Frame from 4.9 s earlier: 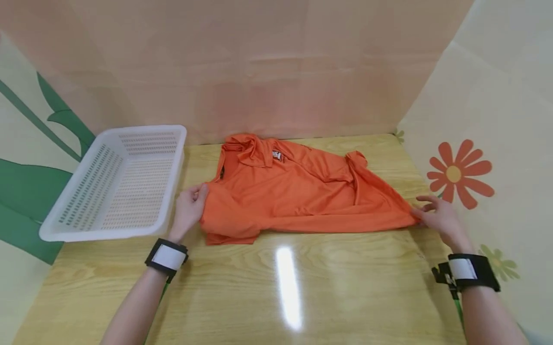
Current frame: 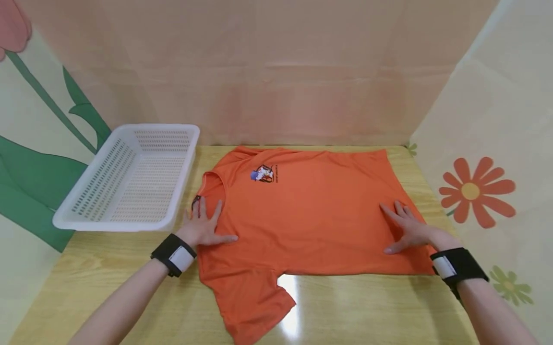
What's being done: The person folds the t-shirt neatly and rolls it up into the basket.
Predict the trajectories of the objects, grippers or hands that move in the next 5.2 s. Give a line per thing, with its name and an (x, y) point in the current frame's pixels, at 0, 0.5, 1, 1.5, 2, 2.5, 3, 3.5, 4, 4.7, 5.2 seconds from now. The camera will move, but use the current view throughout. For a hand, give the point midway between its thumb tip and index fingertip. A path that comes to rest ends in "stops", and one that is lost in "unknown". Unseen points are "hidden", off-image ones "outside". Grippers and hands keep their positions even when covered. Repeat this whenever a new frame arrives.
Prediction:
left hand: (244, 219) (241, 161) (256, 157) (240, 136) (261, 174) (244, 284) (240, 301) (245, 291) (241, 283) (242, 282) (236, 278)
right hand: (398, 228) (380, 189) (372, 171) (376, 170) (377, 180) (408, 246) (429, 270) (441, 269) (439, 266) (450, 271) (453, 274)

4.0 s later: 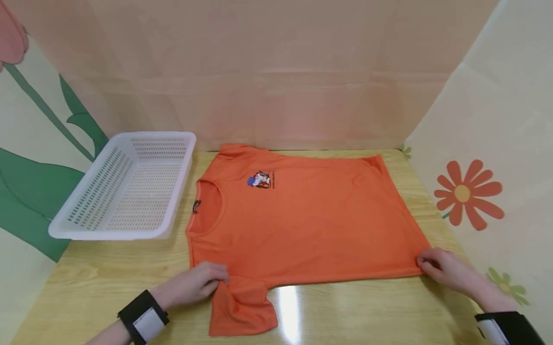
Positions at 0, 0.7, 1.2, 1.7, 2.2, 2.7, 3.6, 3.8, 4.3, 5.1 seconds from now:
orange t-shirt: (304, 221) (304, 221) (303, 220) (303, 220) (303, 211) (304, 204) stops
left hand: (238, 288) (240, 287) (234, 283) (228, 277) (230, 245) (229, 210) (235, 206) (237, 213) (239, 205) (254, 179)
right hand: (433, 267) (445, 271) (447, 274) (454, 272) (449, 239) (434, 217) (423, 215) stops

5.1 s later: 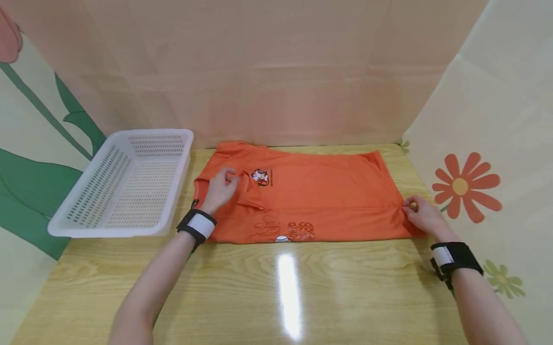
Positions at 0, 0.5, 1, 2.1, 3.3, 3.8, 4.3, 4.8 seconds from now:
left hand: (253, 176) (260, 198) (283, 182) (224, 219) (216, 231) (215, 233) (203, 241) (209, 235)
right hand: (421, 208) (421, 208) (420, 208) (425, 212) (427, 219) (428, 218) (434, 222) (424, 219)

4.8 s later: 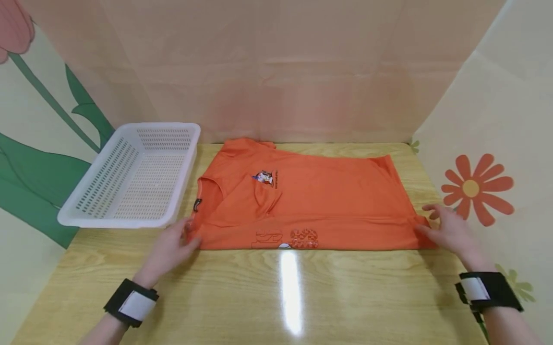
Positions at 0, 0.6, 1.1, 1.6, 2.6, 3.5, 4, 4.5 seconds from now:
orange t-shirt: (308, 202) (308, 203) (308, 212) (308, 216) (307, 224) stops
left hand: (214, 230) (242, 225) (240, 240) (249, 227) (245, 194) (242, 161) stops
right hand: (432, 220) (398, 223) (403, 237) (391, 226) (399, 199) (406, 171) (416, 165) (409, 169)

